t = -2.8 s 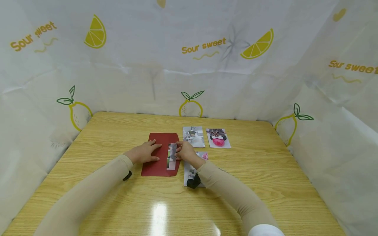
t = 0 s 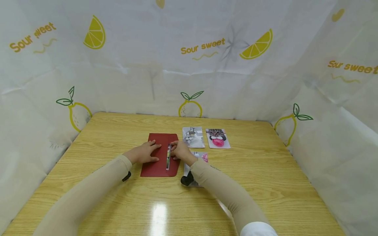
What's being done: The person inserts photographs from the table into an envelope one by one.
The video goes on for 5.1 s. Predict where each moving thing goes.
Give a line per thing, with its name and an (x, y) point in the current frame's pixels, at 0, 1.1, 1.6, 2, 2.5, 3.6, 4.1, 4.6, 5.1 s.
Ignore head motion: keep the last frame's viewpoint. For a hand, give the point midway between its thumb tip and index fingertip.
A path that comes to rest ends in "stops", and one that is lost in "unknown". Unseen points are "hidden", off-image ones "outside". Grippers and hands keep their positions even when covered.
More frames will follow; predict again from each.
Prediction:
large gray cat photo with pink corner: (189, 168) (189, 168) (189, 168) (189, 168) (195, 169) (195, 163) (193, 152) (186, 148) (183, 150)
right hand: (174, 149) (201, 143) (211, 154) (210, 158) (210, 159) (212, 149) (214, 140) (207, 138) (203, 138)

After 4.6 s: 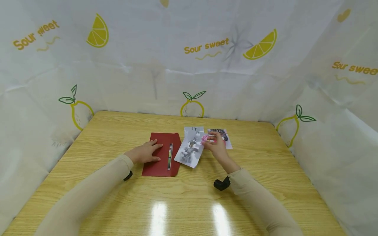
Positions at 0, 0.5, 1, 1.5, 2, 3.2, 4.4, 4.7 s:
large gray cat photo with pink corner: (190, 149) (187, 150) (185, 152) (183, 151) (181, 155) (178, 156) stops
right hand: (209, 138) (205, 138) (202, 140) (200, 142) (197, 145) (189, 145) (185, 147) (184, 147)

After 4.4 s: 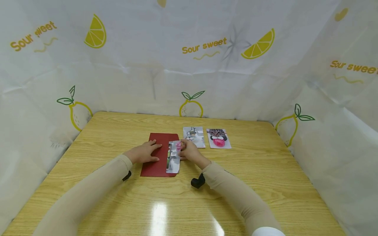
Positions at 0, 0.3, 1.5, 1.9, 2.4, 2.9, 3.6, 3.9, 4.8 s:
right hand: (183, 147) (183, 147) (183, 147) (181, 147) (179, 147) (178, 148) stops

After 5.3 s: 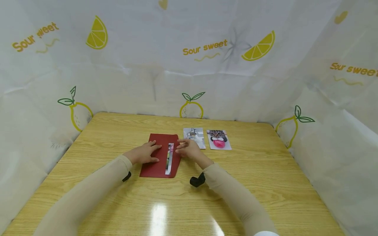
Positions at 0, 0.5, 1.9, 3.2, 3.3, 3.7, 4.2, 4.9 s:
tabby cat photo with pink ball: (219, 140) (219, 140) (218, 139) (219, 132) (217, 131) (207, 132) (187, 147) (180, 155)
right hand: (181, 146) (207, 133) (231, 143) (231, 132) (230, 132) (220, 134) (200, 148) (193, 156)

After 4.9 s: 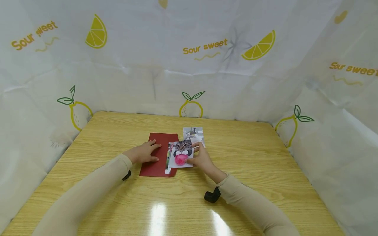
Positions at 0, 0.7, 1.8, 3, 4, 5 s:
tabby cat photo with pink ball: (181, 154) (180, 156) (177, 157) (175, 156) (173, 156) (171, 156)
right hand: (193, 155) (191, 157) (186, 157) (186, 152) (182, 152) (179, 152)

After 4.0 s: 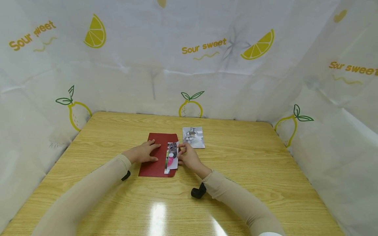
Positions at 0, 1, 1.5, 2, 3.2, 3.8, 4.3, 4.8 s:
right hand: (182, 152) (178, 152) (177, 153) (175, 153) (177, 152) (201, 137) (210, 138) (206, 142)

